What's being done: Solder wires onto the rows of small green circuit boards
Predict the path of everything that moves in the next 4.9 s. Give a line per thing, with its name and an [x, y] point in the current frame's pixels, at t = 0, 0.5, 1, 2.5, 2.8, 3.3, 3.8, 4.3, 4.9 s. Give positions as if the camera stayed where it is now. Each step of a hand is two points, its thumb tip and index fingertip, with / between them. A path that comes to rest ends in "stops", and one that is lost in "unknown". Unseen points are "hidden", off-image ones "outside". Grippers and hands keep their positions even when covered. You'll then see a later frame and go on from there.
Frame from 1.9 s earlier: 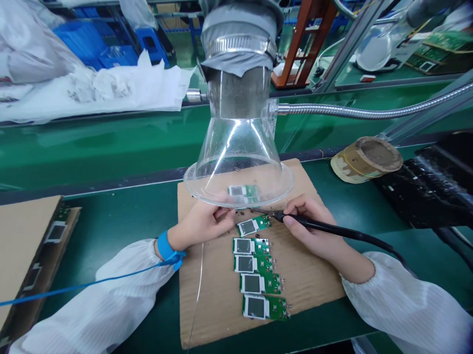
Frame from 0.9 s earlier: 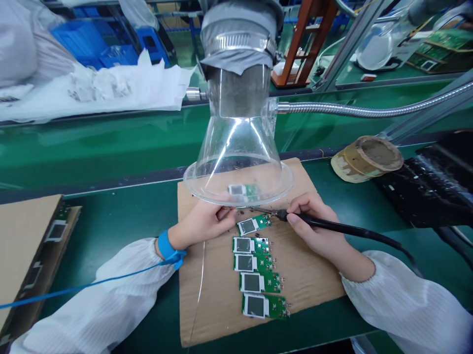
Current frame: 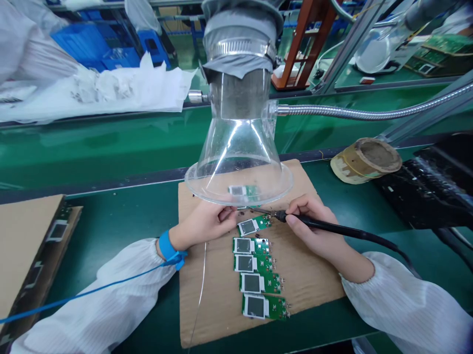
black soldering iron: [309, 221] [306, 221] [308, 221] [309, 220] [309, 221] [309, 221] [392, 218] [409, 203] [314, 217]
right hand: [285, 217]/[290, 215] [281, 216]/[285, 216] [285, 215]/[290, 215] [286, 214]/[290, 215] [285, 214]/[289, 216] [286, 214]/[290, 216] [384, 202]/[380, 207] [375, 195]/[398, 189] [287, 209]/[296, 212]

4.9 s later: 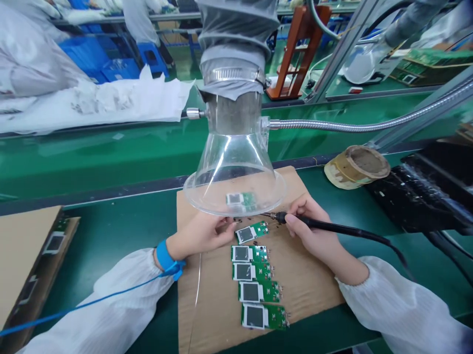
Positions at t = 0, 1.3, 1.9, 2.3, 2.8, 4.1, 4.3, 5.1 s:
left hand: [234, 224]/[228, 230] [236, 222]/[226, 230] [235, 222]/[225, 229] [236, 220]/[224, 229] [231, 207]/[231, 211] [230, 212]/[233, 214] stops

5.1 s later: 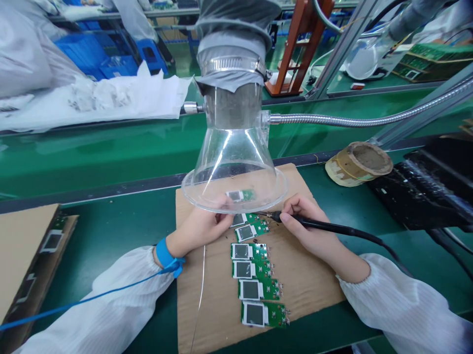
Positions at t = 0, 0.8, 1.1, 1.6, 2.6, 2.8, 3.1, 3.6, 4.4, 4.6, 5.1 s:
black soldering iron: [304, 221] [302, 221] [302, 220] [303, 221] [300, 216] [303, 214] [302, 215] [312, 212] [304, 215] [302, 217] [301, 218]
thin silver solder wire: [204, 265] [203, 266] [203, 267] [203, 267] [205, 263] [206, 262] [205, 262] [204, 261] [201, 258] [193, 250] [196, 255]
left hand: [233, 212]/[232, 215] [234, 213]/[233, 219] [235, 214]/[234, 220] [235, 215]/[236, 218] [230, 207]/[231, 212] [230, 207]/[232, 211] [231, 206]/[231, 210] [236, 217]/[232, 219] [226, 206]/[228, 201] [222, 204]/[228, 202] [229, 210]/[242, 204]
right hand: [279, 213]/[286, 217] [278, 214]/[284, 217] [278, 213]/[283, 217] [281, 213]/[286, 215] [277, 211]/[280, 208] [279, 210]/[282, 206] [280, 211]/[283, 206] [289, 202]/[290, 202] [279, 211]/[282, 204] [277, 214]/[280, 207] [278, 216]/[284, 214]

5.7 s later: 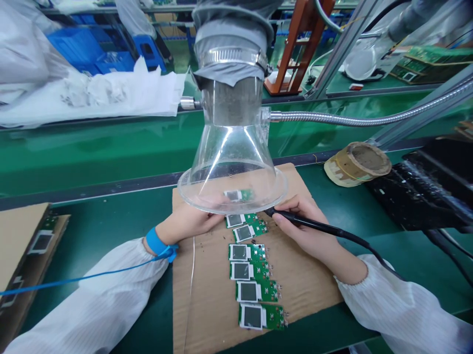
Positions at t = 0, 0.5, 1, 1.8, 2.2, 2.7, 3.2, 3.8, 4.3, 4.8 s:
black soldering iron: [296, 218] [296, 217] [296, 217] [296, 217] [296, 218] [295, 217] [295, 218] [294, 217] [305, 213] [301, 215]
right hand: [273, 215]/[278, 212] [272, 215]/[275, 210] [272, 214]/[276, 211] [272, 215]/[276, 210] [272, 215]/[277, 211] [271, 216]/[274, 211] [271, 215]/[273, 211] [271, 216]/[273, 210] [284, 209]/[289, 205] [278, 211]/[284, 209]

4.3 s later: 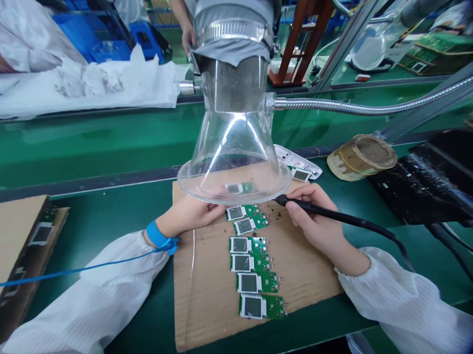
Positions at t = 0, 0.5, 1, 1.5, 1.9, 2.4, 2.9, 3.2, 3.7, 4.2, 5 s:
black soldering iron: [307, 206] [303, 208] [298, 208] [298, 208] [303, 206] stops
left hand: [227, 201]/[234, 198] [229, 201]/[234, 197] [229, 203]/[235, 199] [232, 200]/[237, 197] [232, 200]/[236, 197] [232, 200]/[236, 196] [233, 201]/[235, 197] [227, 201]/[226, 200] stops
right hand: [286, 202]/[291, 199] [280, 204]/[285, 203] [275, 207]/[279, 202] [274, 207]/[278, 202] [279, 204]/[283, 201] [275, 206]/[279, 202] [277, 204]/[279, 200] stops

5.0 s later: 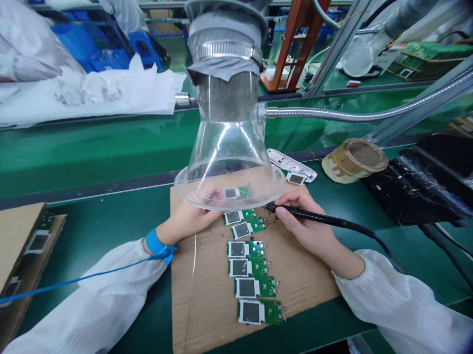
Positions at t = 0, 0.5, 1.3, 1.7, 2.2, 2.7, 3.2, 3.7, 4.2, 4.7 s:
black soldering iron: [297, 211] [296, 211] [294, 211] [294, 211] [292, 211] [295, 211] [389, 203] [395, 204] [374, 221] [336, 204]
thin silver solder wire: [195, 254] [196, 254] [197, 254] [197, 254] [197, 254] [197, 254] [199, 250] [193, 253] [194, 254] [192, 263]
left hand: [224, 202]/[221, 203] [225, 204]/[222, 205] [228, 204]/[223, 205] [228, 203]/[221, 205] [229, 202]/[223, 206] [226, 204]/[225, 206] [224, 196]/[222, 198] [224, 199]/[224, 200] [226, 203]/[226, 206] [225, 211]/[223, 213]
right hand: [276, 210]/[277, 205] [275, 209]/[277, 204] [273, 209]/[274, 203] [273, 208]/[274, 204] [271, 208]/[273, 204] [275, 208]/[277, 203] [372, 187]/[365, 193] [367, 195]/[382, 187] [355, 204]/[358, 215] [313, 190]/[315, 199]

